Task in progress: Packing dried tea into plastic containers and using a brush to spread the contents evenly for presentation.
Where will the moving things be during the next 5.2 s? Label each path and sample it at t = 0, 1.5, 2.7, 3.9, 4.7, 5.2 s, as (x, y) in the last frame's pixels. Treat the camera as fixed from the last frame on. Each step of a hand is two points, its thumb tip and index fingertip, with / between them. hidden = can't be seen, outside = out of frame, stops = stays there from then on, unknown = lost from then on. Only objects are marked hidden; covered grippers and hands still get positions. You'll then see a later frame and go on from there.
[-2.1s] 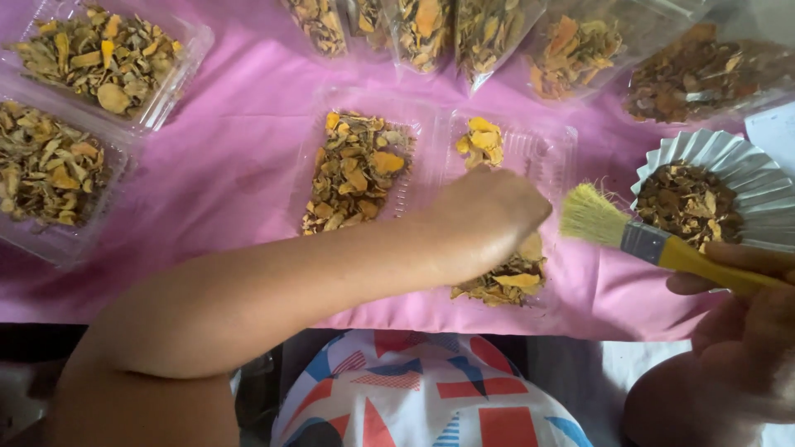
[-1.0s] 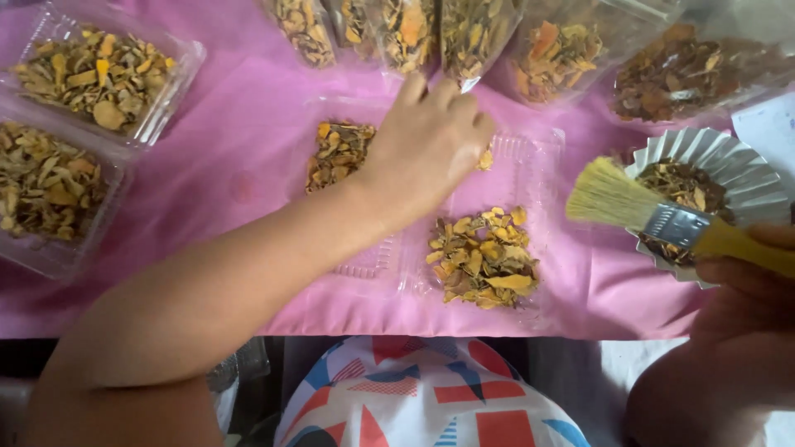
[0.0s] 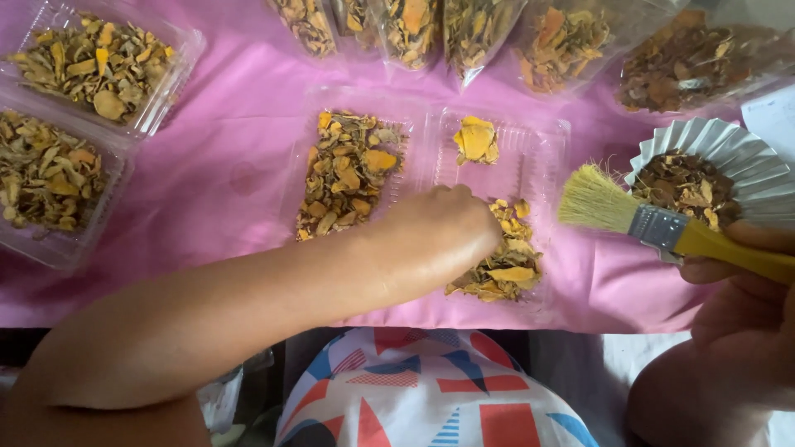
left hand: (426, 251)/(446, 257) (533, 130)/(511, 155) (493, 219)/(496, 234) (493, 136)/(502, 147) (462, 260)/(471, 279) (458, 276)/(464, 283)
right hand: outside/(745, 235) (787, 270)/(743, 239) (778, 275)/(733, 248) (789, 260)/(738, 224) outside/(742, 240) (791, 276)/(747, 243)

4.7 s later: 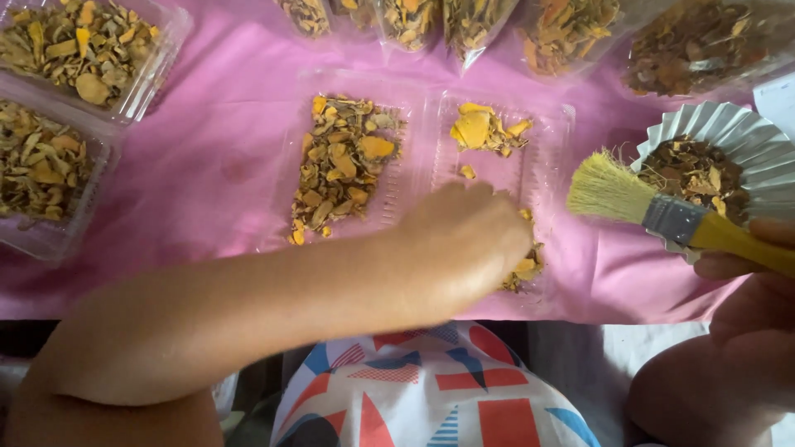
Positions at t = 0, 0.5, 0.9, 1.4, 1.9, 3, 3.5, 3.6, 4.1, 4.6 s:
yellow-handled paintbrush: (687, 225) (687, 225) (680, 230) (645, 265) (662, 218) (686, 208) (685, 210) (688, 209) (687, 214) (675, 223)
left hand: (465, 251)/(474, 271) (460, 267)/(467, 274) (464, 229)/(487, 251) (503, 221)/(515, 161) (494, 212)/(508, 161) (502, 97)/(503, 117) (512, 178)/(503, 182) (500, 193)/(495, 202) (490, 214)/(491, 231) (483, 184)/(487, 201)
right hand: outside/(755, 230) outside/(759, 234) outside/(749, 241) (736, 296)/(716, 292) (782, 266)/(726, 235) (791, 262)/(760, 219) (794, 261)/(754, 212) outside/(761, 216) (790, 267)/(755, 222) (758, 272)/(733, 230)

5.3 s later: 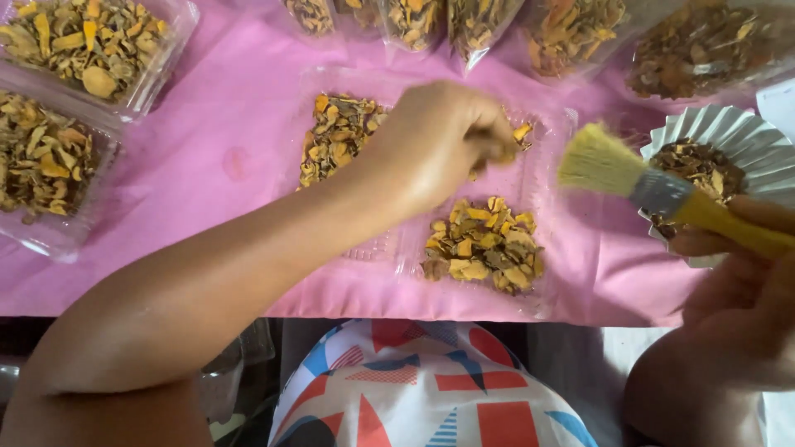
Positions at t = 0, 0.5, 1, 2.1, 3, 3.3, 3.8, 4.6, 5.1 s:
yellow-handled paintbrush: (679, 202) (680, 214) (669, 214) (668, 212) (625, 265) (606, 262) (633, 250) (615, 268) (650, 224)
left hand: (495, 152)/(506, 168) (475, 158)/(473, 163) (460, 235)/(482, 240) (440, 238)/(456, 241) (492, 214)/(487, 226) (491, 206)/(498, 216) (502, 212)/(495, 219) (501, 213)/(504, 215) (514, 179)/(524, 171)
right hand: (787, 249)/(729, 216) (791, 262)/(746, 222) (781, 266)/(732, 232) (786, 266)/(726, 225) (713, 272)/(719, 278) (683, 285)/(684, 261) (724, 287)/(732, 273) (706, 279)/(698, 269) (756, 257)/(693, 241)

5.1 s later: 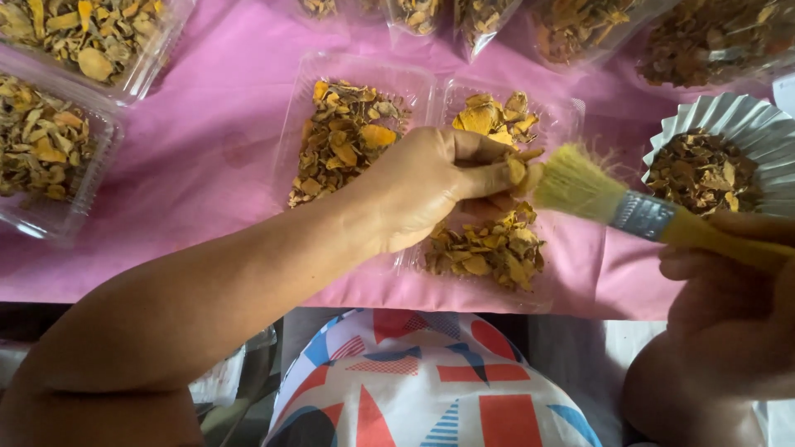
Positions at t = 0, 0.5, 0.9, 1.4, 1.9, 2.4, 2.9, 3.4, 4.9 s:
yellow-handled paintbrush: (661, 222) (674, 234) (669, 235) (690, 229) (667, 231) (663, 228) (625, 266) (629, 256) (655, 226)
left hand: (522, 174)/(532, 166) (458, 97)/(475, 121) (459, 128)/(467, 159) (464, 216)/(475, 230) (500, 210)/(489, 240) (477, 238)/(460, 219) (498, 220)/(505, 215) (497, 209)/(500, 199) (485, 231)/(503, 243)
right hand: (771, 257)/(705, 240) outside/(740, 239) outside/(730, 244) outside/(764, 243) (790, 282)/(725, 249) (781, 278)/(723, 253) (734, 283)/(693, 269) (769, 288)/(701, 291) (705, 242)/(718, 234)

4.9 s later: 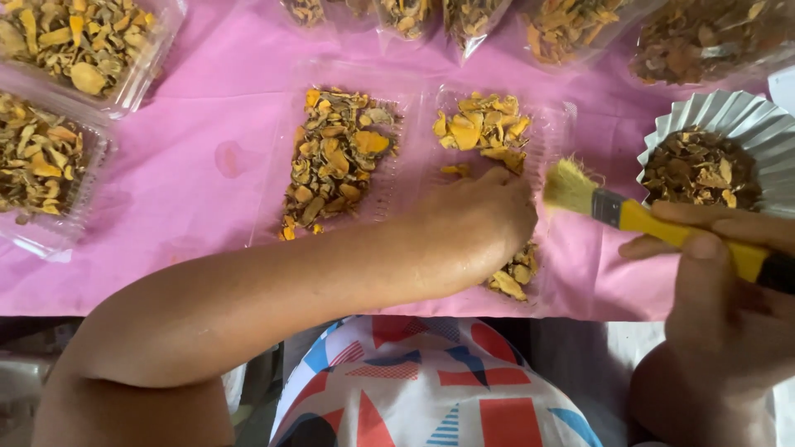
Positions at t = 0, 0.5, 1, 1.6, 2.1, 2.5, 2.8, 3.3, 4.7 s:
yellow-handled paintbrush: (652, 223) (649, 222) (645, 230) (638, 247) (628, 253) (648, 226) (627, 236) (610, 239) (675, 228)
left hand: (482, 231)/(500, 243) (480, 247)/(483, 263) (421, 274)/(425, 224) (497, 232)/(513, 206) (501, 187)/(508, 154) (502, 176)/(497, 138) (507, 191)/(512, 152) (500, 195)/(508, 151) (479, 154)/(505, 140)
right hand: (703, 239)/(716, 231) (704, 237)/(713, 229) (720, 255)/(715, 255) (757, 274)/(711, 263) (756, 265)/(702, 273) (777, 260)/(705, 253) (766, 263)/(696, 270) (710, 259)/(683, 275) (780, 277)/(734, 239)

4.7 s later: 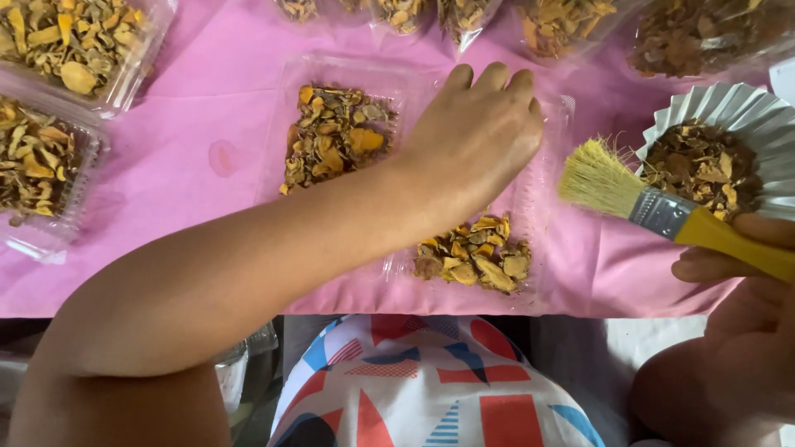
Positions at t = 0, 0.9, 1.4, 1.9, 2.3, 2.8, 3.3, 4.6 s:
yellow-handled paintbrush: (678, 221) (652, 223) (650, 222) (651, 224) (649, 223) (652, 234) (625, 236) (683, 200)
left hand: (479, 148)/(505, 133) (462, 237)/(473, 256) (480, 244)/(481, 257) (447, 235)/(461, 250) (476, 234)/(475, 240) (481, 209)/(484, 223) (499, 193)/(500, 188) (522, 144)/(519, 157)
right hand: (786, 269)/(739, 231) (772, 261)/(708, 242) (766, 257)/(699, 235) (765, 269)/(710, 244) (770, 261)/(708, 244) (782, 279)/(707, 268) (761, 264)/(702, 275) (770, 214)/(737, 211)

